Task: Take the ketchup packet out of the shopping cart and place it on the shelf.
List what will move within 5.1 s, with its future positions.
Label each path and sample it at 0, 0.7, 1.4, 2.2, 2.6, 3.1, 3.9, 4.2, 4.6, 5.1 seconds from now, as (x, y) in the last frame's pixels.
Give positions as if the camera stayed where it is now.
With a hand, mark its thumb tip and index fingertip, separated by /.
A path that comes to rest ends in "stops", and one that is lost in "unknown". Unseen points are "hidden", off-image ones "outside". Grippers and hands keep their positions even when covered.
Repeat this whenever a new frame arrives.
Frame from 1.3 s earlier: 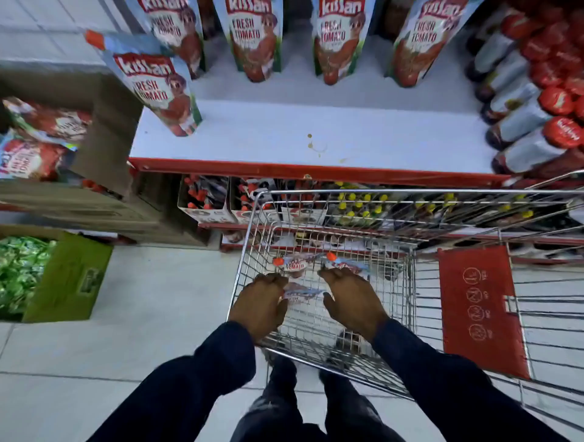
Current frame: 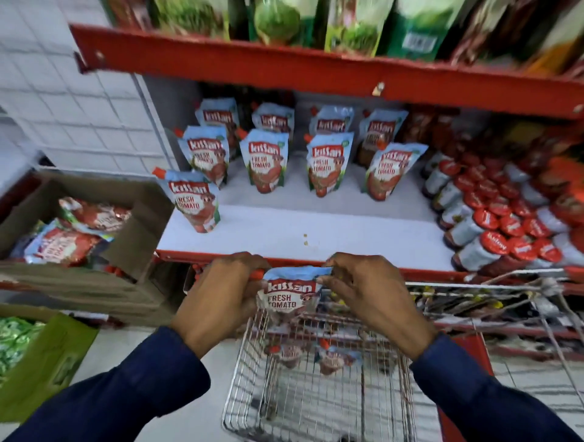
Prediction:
Kissan fresh tomato ketchup pouch: (292, 293) (255, 207) stops
Kissan fresh tomato ketchup pouch: (287, 354) (287, 354) (287, 354) (287, 354) (295, 353) (299, 341) (338, 216) (336, 212) stops
left hand: (264, 286)/(274, 269) (227, 184)/(235, 174) (248, 199)/(250, 164) (271, 371)/(277, 336) (267, 356)/(283, 347) (262, 340)/(283, 319) (305, 197)/(323, 192) (309, 193)/(327, 185) (310, 196)/(327, 186) (331, 223)/(334, 189)
right hand: (318, 280)/(322, 273) (273, 185)/(278, 184) (283, 204)/(289, 177) (317, 356)/(312, 325) (322, 350)/(311, 346) (323, 322)/(316, 318) (370, 191)/(366, 189) (365, 189)/(361, 187) (365, 193)/(360, 191) (368, 220)/(374, 190)

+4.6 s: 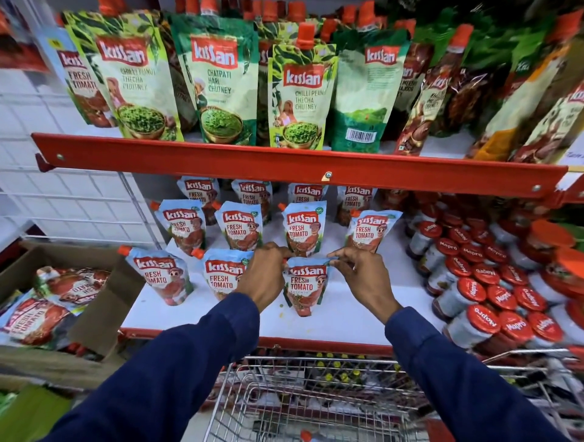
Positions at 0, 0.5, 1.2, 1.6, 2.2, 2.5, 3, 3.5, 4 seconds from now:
Kissan fresh tomato ketchup pouch: (318, 437) (318, 437) (318, 437) outside outside (366, 404) (389, 308) (386, 291) (384, 291)
left hand: (276, 267)/(294, 255) (294, 300)/(296, 263) outside/(314, 412) outside/(313, 436) outside/(327, 432) (343, 384)/(354, 373) (364, 288)/(375, 283) (366, 273)/(374, 265) (365, 270)/(374, 264)
right hand: (334, 262)/(330, 259) (336, 294)/(340, 262) outside/(349, 416) outside (369, 436)/(368, 437) (397, 379)/(395, 373) (421, 286)/(424, 284) (415, 269)/(416, 268) (414, 271)/(413, 267)

